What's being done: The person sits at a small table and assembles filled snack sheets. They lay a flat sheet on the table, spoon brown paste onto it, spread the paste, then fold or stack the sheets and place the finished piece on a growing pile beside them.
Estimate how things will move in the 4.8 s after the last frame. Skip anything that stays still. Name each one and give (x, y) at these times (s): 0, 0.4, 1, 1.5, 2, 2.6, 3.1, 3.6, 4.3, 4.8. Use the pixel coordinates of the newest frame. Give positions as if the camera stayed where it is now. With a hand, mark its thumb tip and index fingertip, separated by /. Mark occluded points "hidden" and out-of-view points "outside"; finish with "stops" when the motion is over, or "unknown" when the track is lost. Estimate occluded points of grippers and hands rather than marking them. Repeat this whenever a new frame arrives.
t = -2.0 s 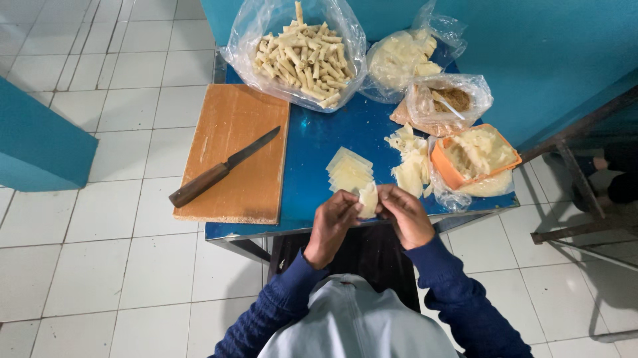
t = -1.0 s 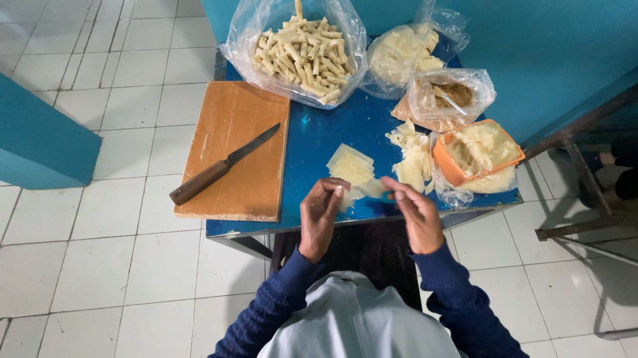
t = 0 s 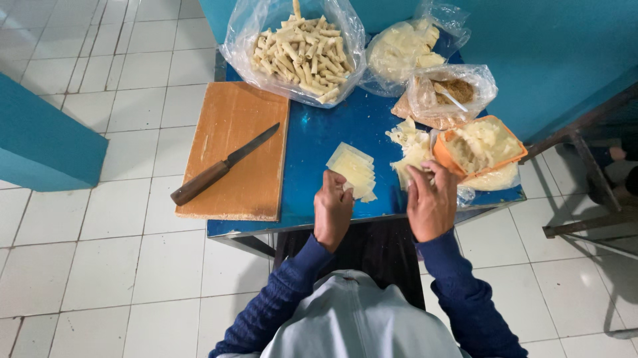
white plastic spoon: (452, 96) (452, 96) (452, 96) (452, 96) (449, 94) (464, 99) (464, 101) (459, 109) (363, 183) (381, 169)
left hand: (348, 188)/(341, 180) (344, 192)/(337, 182) (373, 225)/(365, 191) (374, 227)/(371, 193) (362, 215)/(349, 186) (342, 199)/(328, 195) (339, 198)/(329, 193) (338, 195)/(333, 196) (342, 193)/(333, 186) (348, 203)/(340, 187)
right hand: (412, 182)/(410, 167) (368, 199)/(376, 194) (380, 198)/(382, 193) (440, 158)/(434, 154) (449, 101)/(452, 93) (464, 98)/(463, 97) (463, 98)/(463, 99) (474, 113)/(462, 110) (392, 185)/(381, 178) (411, 176)/(399, 167)

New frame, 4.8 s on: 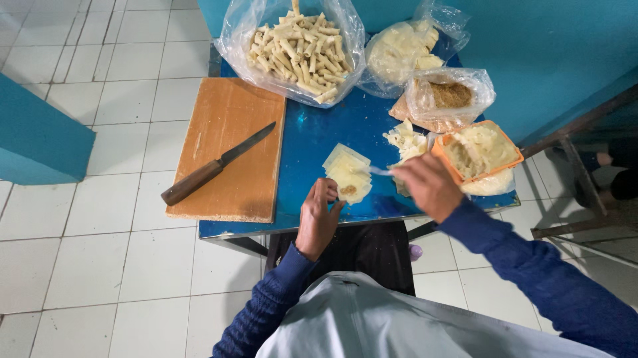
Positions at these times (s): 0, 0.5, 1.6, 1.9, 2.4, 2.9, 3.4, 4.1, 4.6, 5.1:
white plastic spoon: (377, 171) (447, 107) stops
thin pale pastry sheet: (351, 188) (351, 188) (349, 194) (349, 190) (347, 185) (345, 184) (345, 186) (343, 183) (344, 171) (341, 164)
left hand: (343, 204)/(335, 188) (340, 201)/(338, 189) (349, 209)/(345, 184) (347, 207)/(342, 190) (337, 190)/(342, 186) (338, 187)/(342, 187) (343, 189)/(342, 186) (334, 179)/(336, 177) (344, 207)/(344, 186) (352, 209)/(346, 186)
right hand: (407, 179)/(395, 169) (401, 144)/(393, 141) (362, 195)/(357, 188) (360, 184)/(360, 180) (355, 181)/(353, 176) (351, 185)/(351, 180) (350, 186)/(349, 180) (356, 187)/(348, 178) (366, 177)/(344, 154) (347, 166)/(338, 157)

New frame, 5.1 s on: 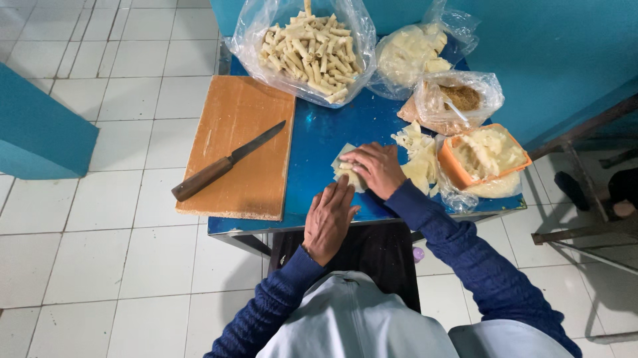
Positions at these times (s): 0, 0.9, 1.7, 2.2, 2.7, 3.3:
white plastic spoon: (457, 110) (457, 110) (471, 100) (478, 108) (404, 133) (368, 177)
left hand: (356, 210)/(351, 186) (357, 210)/(352, 188) (354, 211)/(349, 189) (337, 191)/(327, 181) (335, 185)/(328, 179) (335, 185)/(334, 184)
right hand: (352, 167)/(343, 158) (437, 39)/(425, 35) (485, 99)/(480, 101) (484, 105)/(485, 107) (432, 134)/(418, 137) (391, 177)/(388, 175)

